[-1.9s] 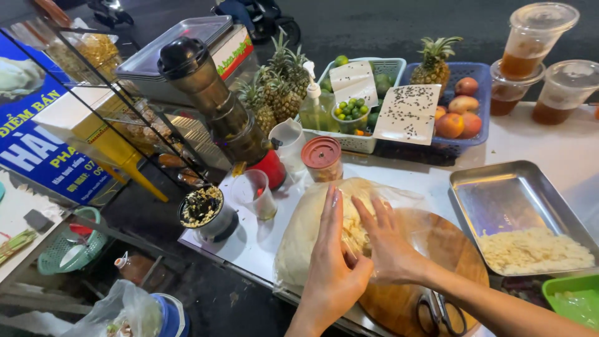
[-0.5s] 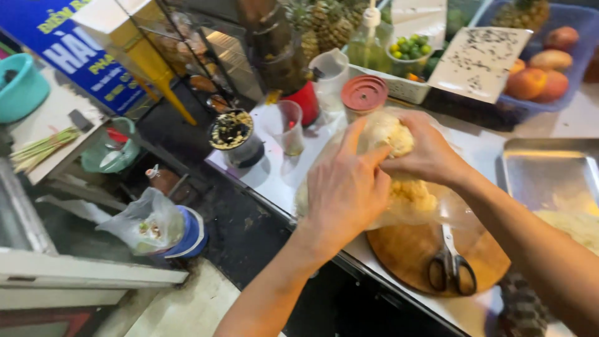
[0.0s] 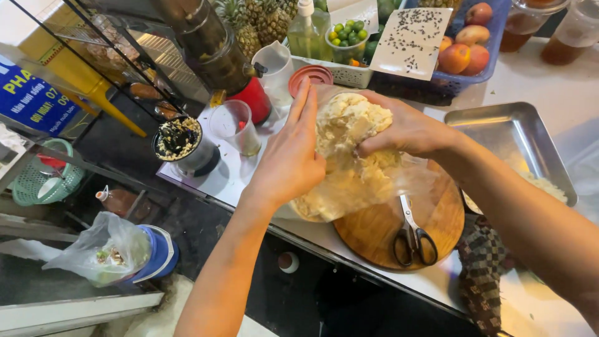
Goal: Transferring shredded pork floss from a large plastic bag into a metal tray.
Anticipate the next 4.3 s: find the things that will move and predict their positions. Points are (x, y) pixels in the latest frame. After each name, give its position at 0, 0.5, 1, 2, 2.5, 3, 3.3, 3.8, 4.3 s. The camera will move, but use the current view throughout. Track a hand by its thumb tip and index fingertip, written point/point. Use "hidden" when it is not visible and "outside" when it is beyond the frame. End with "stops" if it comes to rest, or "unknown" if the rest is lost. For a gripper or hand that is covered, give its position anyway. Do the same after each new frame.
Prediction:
large clear plastic bag of pork floss: (339, 178) (343, 189) (364, 157) (389, 145) (398, 141) (376, 152) (371, 148) (363, 140) (342, 131)
clump of pork floss: (348, 126) (371, 134) (575, 76) (502, 143) (505, 88) stops
left hand: (311, 154)/(308, 83) (328, 163)/(321, 87) (342, 154)/(344, 78) (356, 149)/(355, 80) (368, 145)/(372, 75) (360, 154)/(363, 85) (354, 156)/(355, 87) (351, 150)/(354, 78) (366, 158)/(395, 135)
right hand: (361, 152)/(340, 107) (384, 144)/(357, 98) (556, 114)/(530, 70) (470, 165)/(493, 129) (442, 128)/(448, 111) (355, 151)/(349, 119) (347, 147)/(345, 123) (353, 160)/(360, 117) (364, 168)/(369, 116)

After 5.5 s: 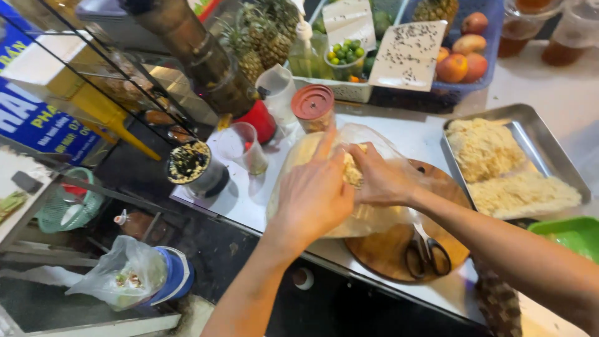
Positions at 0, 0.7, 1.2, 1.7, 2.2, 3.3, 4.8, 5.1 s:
large clear plastic bag of pork floss: (332, 185) (372, 198) (364, 204) (350, 209) (350, 209) (382, 175) (376, 190) (376, 190)
clump of pork floss: (354, 167) (363, 157) (374, 149) (374, 148) (388, 138) (590, 178) (579, 201) (580, 210)
left hand: (343, 190)/(344, 161) (338, 184)/(338, 121) (341, 183)/(336, 109) (340, 177)/(334, 104) (345, 181)/(346, 107) (370, 175)/(382, 125) (568, 197)/(552, 168) (574, 194)/(574, 175)
right hand: (347, 201)/(350, 150) (365, 184)/(359, 125) (380, 170)/(353, 111) (383, 166)/(352, 117) (399, 156)/(363, 96) (580, 182)/outside (571, 195)/outside (570, 209)/outside

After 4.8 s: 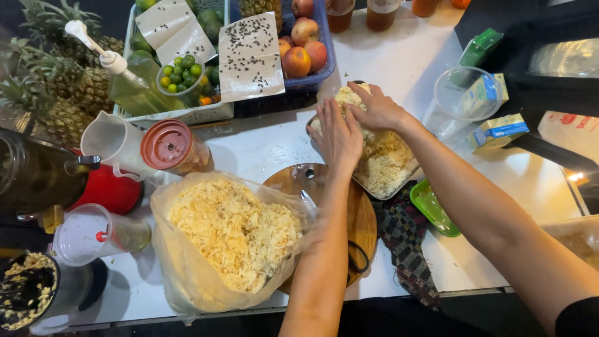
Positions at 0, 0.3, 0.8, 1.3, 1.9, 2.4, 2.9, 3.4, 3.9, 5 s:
large clear plastic bag of pork floss: (229, 242) (229, 242) (229, 242) (229, 242) (229, 242) (229, 242) (229, 242) (229, 242) (229, 242) outside
clump of pork floss: (354, 110) (359, 115) (360, 126) (357, 126) (353, 122) (348, 124) (355, 129) (354, 127) (206, 249) (206, 249)
left hand: (347, 113)/(324, 100) (348, 107)/(337, 93) (355, 106)/(347, 100) (351, 100)/(348, 95) (353, 132)/(335, 116) (323, 147)/(298, 134) (330, 131)/(305, 130) (362, 143)/(339, 127) (328, 203)/(297, 171) outside
right hand: (348, 109)/(353, 83) (355, 118)/(364, 89) (362, 118)/(366, 100) (361, 120)/(363, 100) (363, 101)/(361, 90) (375, 85)/(370, 80) (367, 115)/(367, 100) (360, 114)/(358, 97) (355, 92)/(345, 86) (132, 336)/(118, 276)

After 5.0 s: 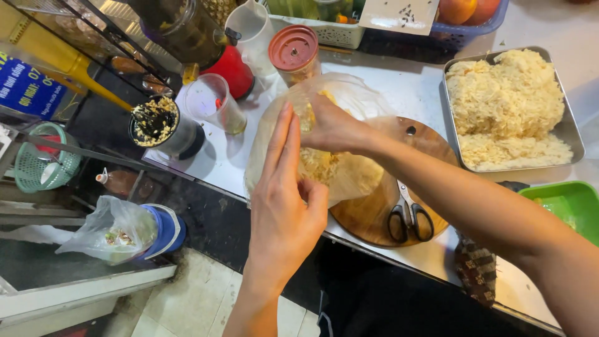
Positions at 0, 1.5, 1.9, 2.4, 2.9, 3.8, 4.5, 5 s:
large clear plastic bag of pork floss: (320, 150) (309, 150) (311, 154) (304, 165) (325, 179) (322, 168) (319, 169) (321, 155)
clump of pork floss: hidden (302, 126) (295, 128) (290, 136) (311, 154) (320, 143) (379, 120) (564, 95)
left hand: (303, 178)/(287, 112) (299, 178)/(275, 115) (306, 186)/(282, 122) (300, 187)/(273, 125) (287, 170)/(265, 111) (318, 233)/(259, 106) (338, 220)/(280, 102) (396, 199)/(376, 115)
right hand: (290, 143)/(300, 99) (300, 163)/(294, 93) (287, 151)/(294, 104) (288, 149)/(278, 106) (313, 172)/(278, 118) (327, 164)/(300, 116) (361, 131)/(367, 38) (532, 97)/(570, 46)

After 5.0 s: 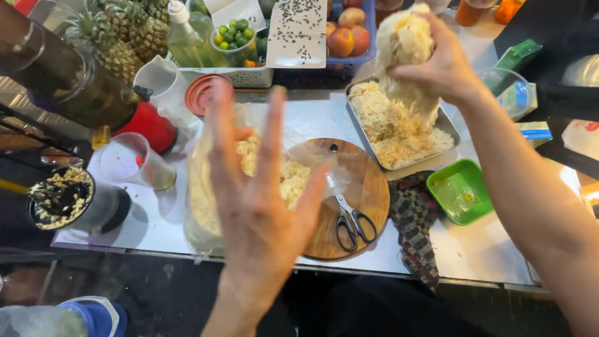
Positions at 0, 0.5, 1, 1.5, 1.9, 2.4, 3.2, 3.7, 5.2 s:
large clear plastic bag of pork floss: (253, 185) (253, 185) (253, 185) (253, 185) (253, 185) (253, 185) (253, 185) (253, 185) (170, 220)
clump of pork floss: (408, 61) (386, 108) (397, 117) (392, 112) (400, 104) (397, 98) (401, 93) (278, 108) (278, 108)
left hand: (328, 177)/(276, 101) (392, 128)/(375, 112) (384, 98)/(381, 88) (377, 105)/(378, 94) (379, 110)/(373, 98) (387, 118)/(372, 106) (389, 120)/(377, 111) (233, 180)/(216, 159) (168, 236)/(126, 186)
right hand: (392, 72)/(397, 32) (383, 120)/(395, 84) (396, 111)/(400, 80) (395, 92)/(392, 87) (378, 99)/(381, 99) (382, 98)/(383, 78) (404, 105)/(410, 79) (229, 175)/(211, 164) (245, 216)/(191, 200)

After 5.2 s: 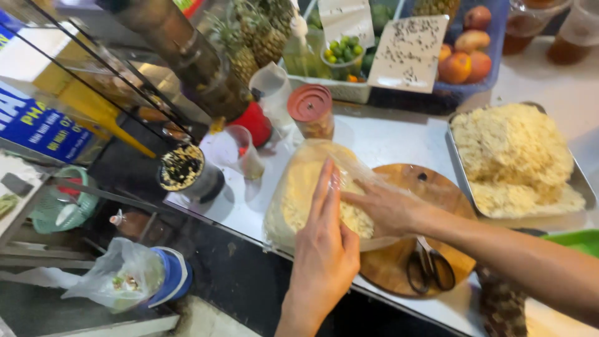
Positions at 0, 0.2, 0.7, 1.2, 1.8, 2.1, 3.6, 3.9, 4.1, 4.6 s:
large clear plastic bag of pork floss: (318, 201) (320, 211) (327, 210) (332, 213) (331, 216) (331, 214) (373, 200) (373, 202) (354, 200) (360, 199)
clump of pork floss: hidden hidden (350, 205) (347, 212) (351, 215) (351, 214) (351, 166) (359, 153) (362, 148) (374, 148)
left hand: (337, 222)/(330, 166) (343, 232)/(329, 174) (347, 232)/(333, 170) (346, 238)/(337, 172) (353, 241)/(343, 175) (354, 242)/(341, 180) (351, 208)/(332, 137) (376, 224)/(362, 148) (421, 246)/(408, 221) (430, 275)/(422, 275)
right hand: (375, 229)/(335, 190) (380, 230)/(345, 198) (355, 225)/(354, 184) (347, 239)/(342, 185) (349, 244)/(340, 189) (352, 237)/(347, 187) (357, 188)/(342, 134) (360, 180)/(341, 130) (360, 175)/(341, 128) (368, 173)/(352, 129)

